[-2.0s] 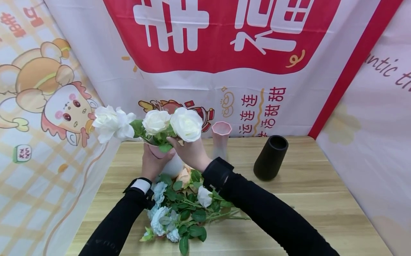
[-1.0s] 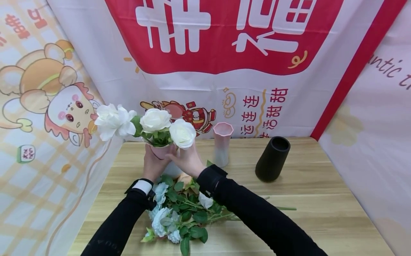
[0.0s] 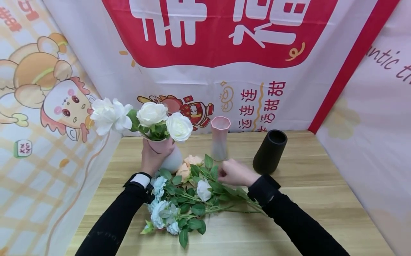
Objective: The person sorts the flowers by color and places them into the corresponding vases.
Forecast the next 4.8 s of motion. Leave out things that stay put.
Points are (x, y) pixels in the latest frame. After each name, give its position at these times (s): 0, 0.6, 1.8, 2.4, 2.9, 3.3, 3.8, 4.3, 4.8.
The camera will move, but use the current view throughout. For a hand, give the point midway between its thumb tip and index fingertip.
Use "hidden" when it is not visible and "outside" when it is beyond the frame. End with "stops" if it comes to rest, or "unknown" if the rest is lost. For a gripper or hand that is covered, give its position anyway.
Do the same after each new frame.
white rose: (205, 190) (205, 190) (208, 189) (217, 180) (224, 154) (225, 149) (234, 138) (255, 132) (264, 126)
right hand: (215, 181) (222, 192) (230, 190) (232, 176) (232, 159) (232, 156) (237, 146) (252, 138) (257, 128)

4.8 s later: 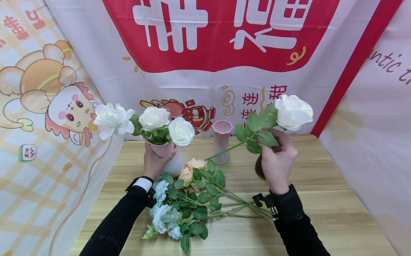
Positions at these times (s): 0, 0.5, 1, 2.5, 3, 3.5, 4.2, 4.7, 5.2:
white rose: (265, 129) (264, 127) (249, 129) (206, 116) (161, 108) (153, 122) (157, 129) stops
right hand: (259, 131) (253, 130) (235, 131) (201, 122) (168, 122) (159, 135) (164, 142) (188, 153) (210, 178)

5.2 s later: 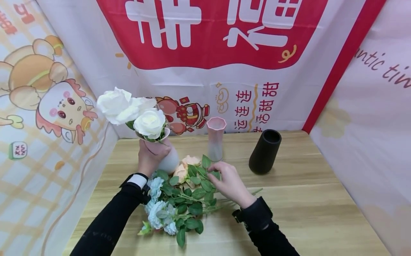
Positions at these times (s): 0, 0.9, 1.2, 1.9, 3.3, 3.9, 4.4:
light blue peony stem: (177, 214) (177, 214) (177, 214) (177, 214) (192, 208) (192, 206) (202, 209)
left hand: (156, 141) (156, 141) (157, 141) (180, 159) (213, 128) stops
right hand: (204, 174) (225, 191) (226, 192) (225, 192) (217, 207) (218, 204) (227, 201)

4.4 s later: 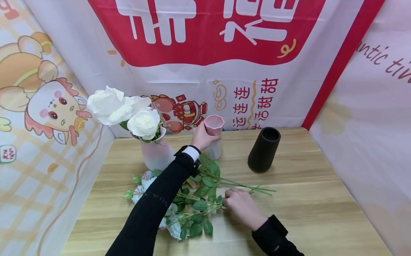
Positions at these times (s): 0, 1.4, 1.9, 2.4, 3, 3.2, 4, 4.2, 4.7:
light blue peony stem: (198, 213) (222, 198) (233, 195) (250, 172) (268, 110) (276, 91) (309, 74) stops
right hand: (226, 202) (252, 189) (265, 183) (267, 172) (258, 145) (255, 135) (266, 101) (265, 99) (266, 95)

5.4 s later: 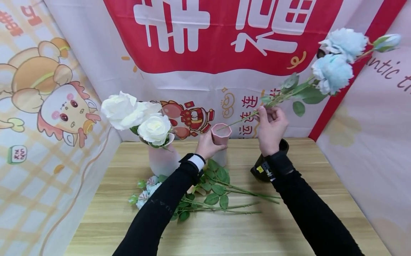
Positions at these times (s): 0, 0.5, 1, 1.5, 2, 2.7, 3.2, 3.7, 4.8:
light blue peony stem: (303, 87) (247, 92) (202, 107) (200, 110) stops
light blue peony stem: (152, 187) (152, 187) (152, 187) (152, 187) (152, 187) (152, 187) (181, 203) (184, 203) (206, 195)
right hand: (258, 107) (228, 117) (214, 128) (224, 135) (215, 167) (202, 205) (197, 206) (200, 206) (232, 198)

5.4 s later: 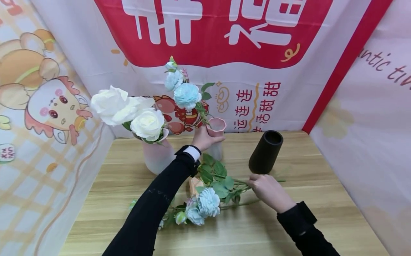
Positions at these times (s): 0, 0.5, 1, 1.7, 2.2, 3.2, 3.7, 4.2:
light blue peony stem: (223, 193) (241, 184) (251, 149) (286, 107) (308, 110) (308, 100) (293, 98) (256, 85)
right hand: (248, 183) (261, 170) (262, 161) (260, 148) (272, 132) (273, 108) (255, 111) (226, 112)

